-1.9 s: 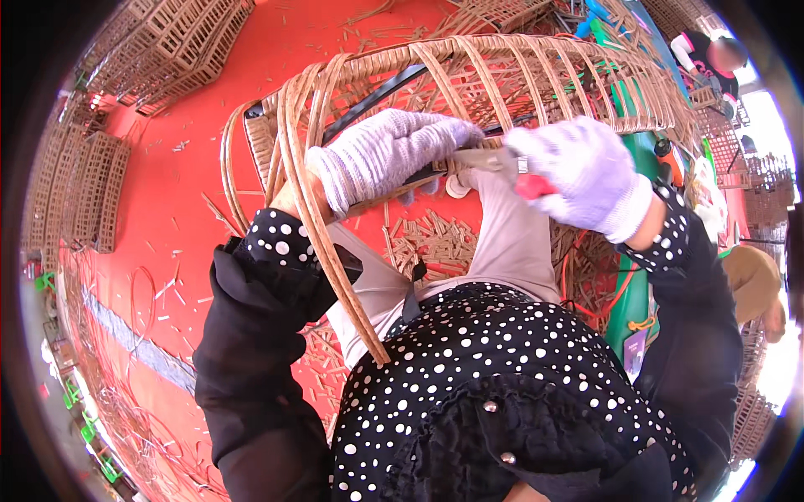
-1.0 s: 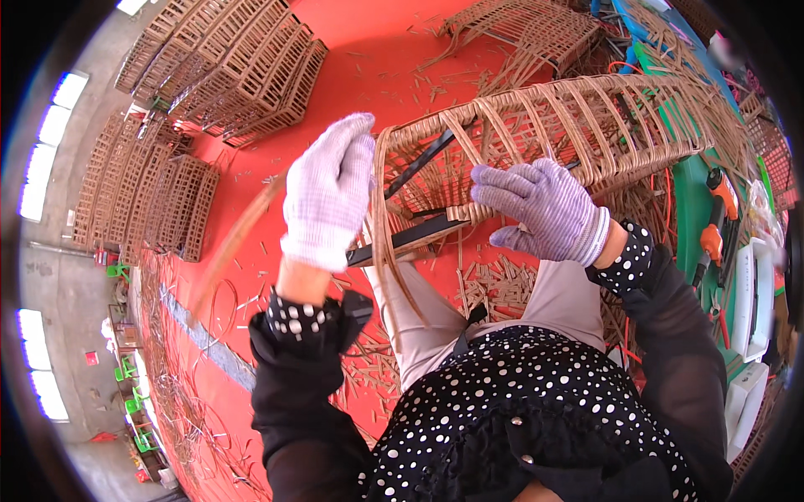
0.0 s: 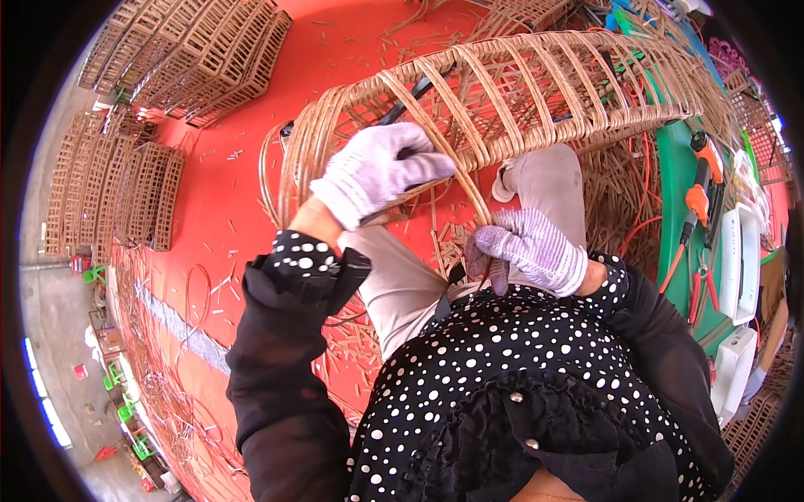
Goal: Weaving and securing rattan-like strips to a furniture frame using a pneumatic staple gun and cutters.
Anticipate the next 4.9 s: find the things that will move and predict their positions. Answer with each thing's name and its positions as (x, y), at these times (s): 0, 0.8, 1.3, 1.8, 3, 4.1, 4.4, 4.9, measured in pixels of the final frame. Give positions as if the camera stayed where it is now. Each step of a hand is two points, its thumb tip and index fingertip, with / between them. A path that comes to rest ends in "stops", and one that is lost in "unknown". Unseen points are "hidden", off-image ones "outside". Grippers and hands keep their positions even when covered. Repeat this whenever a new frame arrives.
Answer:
woven rattan furniture frame: (502, 103) (495, 126) (523, 121) (523, 123) (482, 136) (498, 93) (497, 101) (487, 101)
tan rattan strip: (459, 169) (440, 173) (431, 153) (417, 151) (447, 150) (416, 127) (421, 173) (429, 140)
left hand: (429, 154)/(421, 151) (426, 206)/(455, 198) (442, 183)/(436, 190) (451, 198)/(450, 188) (414, 207)/(413, 177) (394, 166)/(414, 149) (406, 186)/(415, 164) (396, 184)/(412, 161)
right hand: (477, 236)/(474, 260) (441, 201)/(430, 188) (414, 124)/(412, 75) (417, 110)/(418, 88) (435, 216)/(434, 216) (390, 147)/(384, 130) (447, 196)/(441, 223) (411, 167)/(407, 156)

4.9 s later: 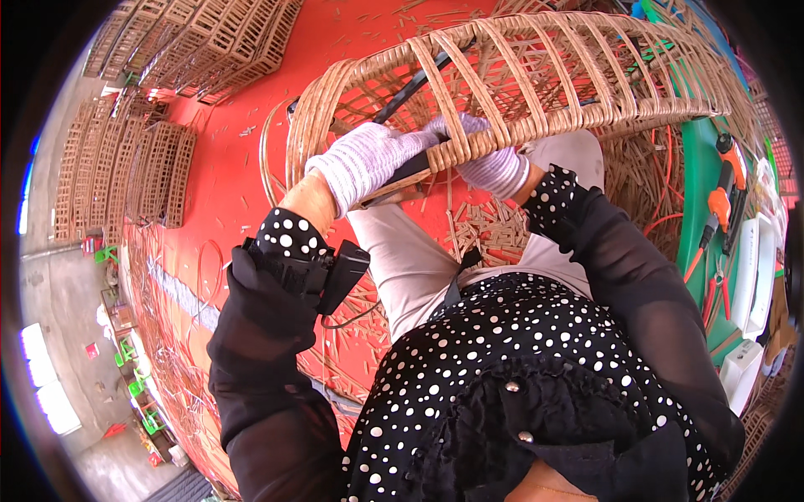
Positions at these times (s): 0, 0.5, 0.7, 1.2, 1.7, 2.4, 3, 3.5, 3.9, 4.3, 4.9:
woven rattan furniture frame: (509, 82) (515, 86) (520, 85) (584, 71) (512, 99) (478, 97) (475, 94) (471, 90) (512, 82) (581, 77) (599, 76)
orange pneumatic staple gun: (727, 179) (727, 179) (727, 179) (727, 179) (726, 182) (474, 218) (305, 246) (283, 294) (738, 235) (737, 196) (732, 181)
tan rattan strip: (446, 119) (450, 121) (452, 125) (449, 102) (449, 119) hidden hidden hidden hidden hidden hidden
left hand: (410, 165)/(427, 141) (421, 189)/(418, 160) (425, 211)/(424, 164) (420, 185)/(405, 151) (440, 206)/(416, 166) (455, 205)/(436, 171) (456, 201)/(446, 173) (458, 216)/(436, 164) (441, 169)/(427, 158) (392, 151)/(389, 167) (378, 144)/(378, 148)
right hand: (426, 148)/(422, 136) (527, 188)/(521, 168) (643, 187)/(644, 167) (733, 229)/(740, 224) (716, 174)/(721, 181) (658, 295)/(663, 205) (604, 295)/(606, 222) (611, 277)/(609, 236) (728, 241)/(732, 229) (719, 184)/(728, 192) (708, 285)/(739, 269)

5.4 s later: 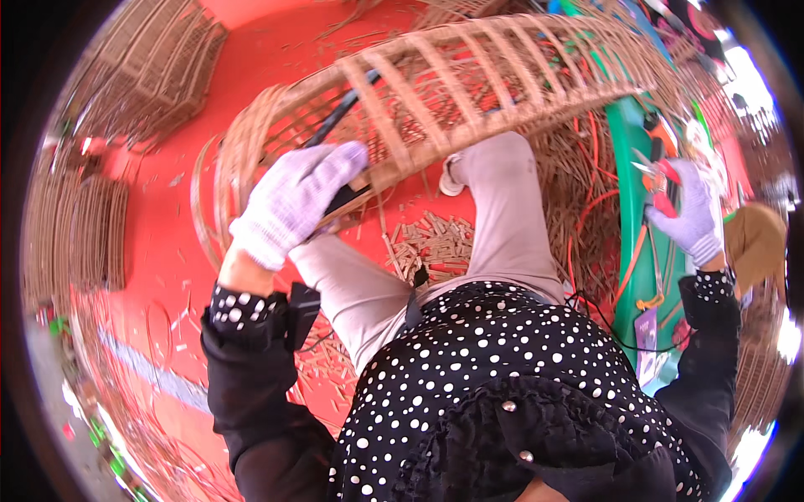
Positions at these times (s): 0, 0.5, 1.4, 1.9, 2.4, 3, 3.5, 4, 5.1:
woven rattan furniture frame: (440, 94) (419, 95) (461, 57) (449, 63) (449, 63) (450, 87) (463, 71) (450, 67) (423, 73)
red-handled cutters: (657, 182) (407, 175) (671, 225) (686, 226) stops
tan rattan strip: hidden hidden (263, 127) (367, 104) (325, 148) (389, 145) (407, 107) (369, 28) (315, 57)
left hand: (341, 189)/(351, 166) (361, 200)/(360, 163) (272, 79)/(267, 78) (283, 70)/(296, 47) (305, 119)/(322, 80) (356, 178)/(354, 165) (422, 247)/(400, 172) (396, 163)/(390, 145) (368, 165)/(363, 147)
right hand: (658, 211)/(670, 167) (464, 191)/(442, 108) (662, 227)/(681, 217) (483, 152)/(465, 141) (410, 160)/(405, 164) (424, 250)/(432, 239) (425, 222)/(411, 226) (507, 137)/(490, 114) (665, 229)/(674, 223)

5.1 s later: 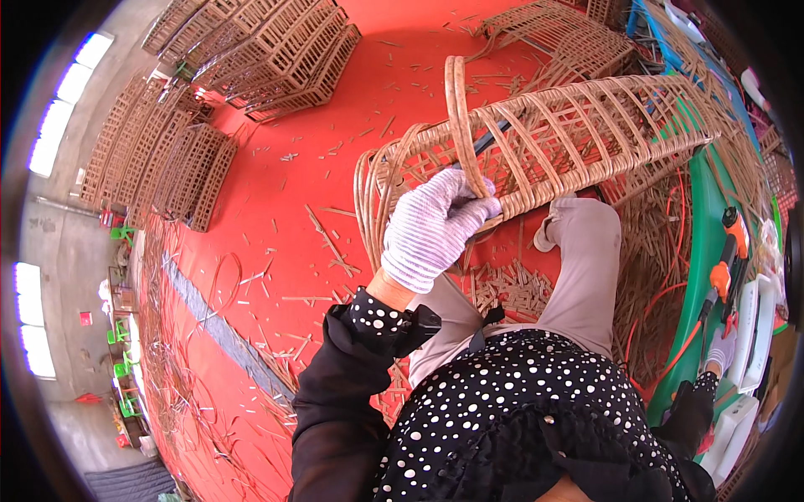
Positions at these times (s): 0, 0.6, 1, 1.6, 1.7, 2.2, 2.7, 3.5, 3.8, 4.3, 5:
woven rattan furniture frame: (540, 144) (618, 136) (565, 147) (590, 147) (596, 144) (560, 155) (527, 154) (531, 155) (544, 153) (555, 157) (594, 137)
thin metal tool with yellow handle: (704, 360) (704, 360) (704, 360) (704, 360) (708, 359) (708, 297) (499, 219) (529, 240) (544, 239) (527, 230) hidden
tan rattan strip: (457, 107) (390, 68) (405, 81) (386, 74) (377, 67) (408, 91) (438, 117) (469, 118) (472, 115) (463, 104) (411, 80)
left hand: (483, 208)/(481, 192) (448, 188)/(448, 186) (473, 193)/(469, 178) (449, 189)/(447, 181) (441, 187)/(439, 180) (473, 194)/(467, 182) (482, 194)/(475, 184) (491, 205)/(489, 188) (498, 201)/(487, 192) (499, 202)/(485, 196) (466, 198)/(465, 190)
right hand: (722, 328)/(732, 323) (719, 356)/(722, 356) (720, 341)/(728, 340) (721, 339)/(729, 343) (713, 342)/(722, 343) (717, 297)/(719, 278) (577, 235)/(536, 212) (569, 261)/(533, 232) (569, 259)/(520, 227) (562, 254)/(538, 228) (736, 329)/(743, 320)

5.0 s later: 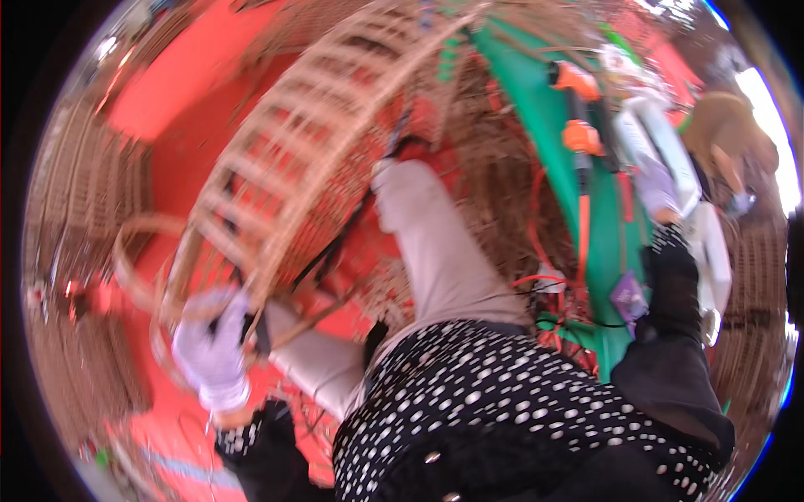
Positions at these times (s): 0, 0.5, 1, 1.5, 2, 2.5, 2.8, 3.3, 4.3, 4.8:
woven rattan furniture frame: (295, 144) (282, 173) (275, 176) (279, 179) (276, 180) (271, 183) (270, 178) (277, 171) (274, 167) (288, 158)
orange pneumatic staple gun: (578, 110) (582, 101) (434, 266) (391, 316) (359, 348) (353, 345) (348, 352) (354, 345) (593, 136) (552, 234)
tan rattan strip: (123, 257) (144, 256) (177, 207) (197, 207) (203, 205) (196, 204) (208, 193) (210, 182) (191, 193) (181, 199)
tan rattan strip: hidden hidden hidden hidden hidden hidden hidden hidden (169, 314) (236, 361)
left hand: (235, 304)/(228, 300) (248, 307)/(238, 296) (251, 289)/(241, 287) (255, 288)/(243, 291) (254, 289)/(241, 288) (242, 284)/(244, 285) (246, 283)/(246, 294) (255, 297)/(244, 274) (259, 299)/(247, 295) (188, 268)/(177, 287)
right hand: (637, 169)/(640, 154) (568, 98)/(576, 95) (483, 270)/(487, 250) (463, 285)/(437, 290) (442, 333)/(422, 316) (433, 361)/(414, 329) (425, 367)/(404, 332) (428, 336)/(414, 296) (576, 134)/(601, 122) (361, 312)/(360, 296)

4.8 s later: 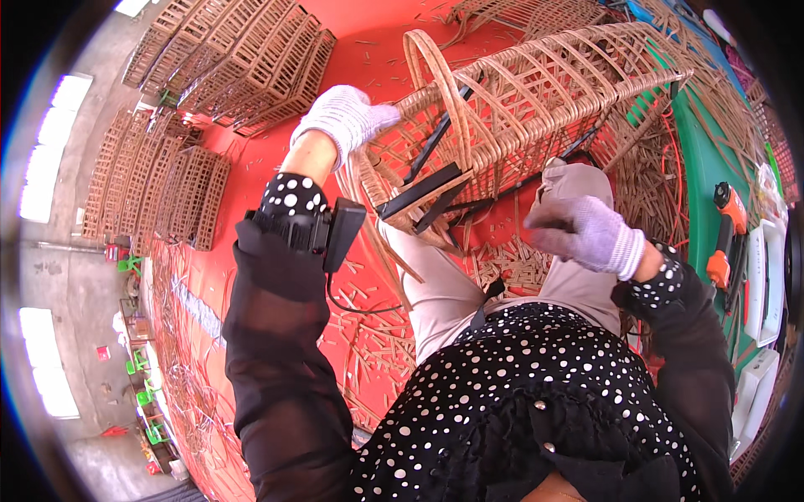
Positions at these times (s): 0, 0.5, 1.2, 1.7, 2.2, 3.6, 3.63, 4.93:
tan rattan strip: (377, 226) (445, 160) (516, 138) (551, 88) (519, 105) (458, 157) (459, 158) (436, 126)
left hand: (398, 123)/(371, 133) (437, 135)/(443, 154) (401, 126)/(412, 133) (403, 126)/(414, 134) (449, 215)/(440, 160) (427, 233)/(440, 222) (440, 260)/(455, 250) (479, 278)/(483, 270)
right hand: (541, 237)/(540, 228) (457, 194)/(458, 214) (535, 133)/(535, 195) (564, 56)/(559, 124) (568, 93)/(529, 147) (455, 222)/(448, 208) (457, 219)/(449, 203) (447, 183)/(421, 157)

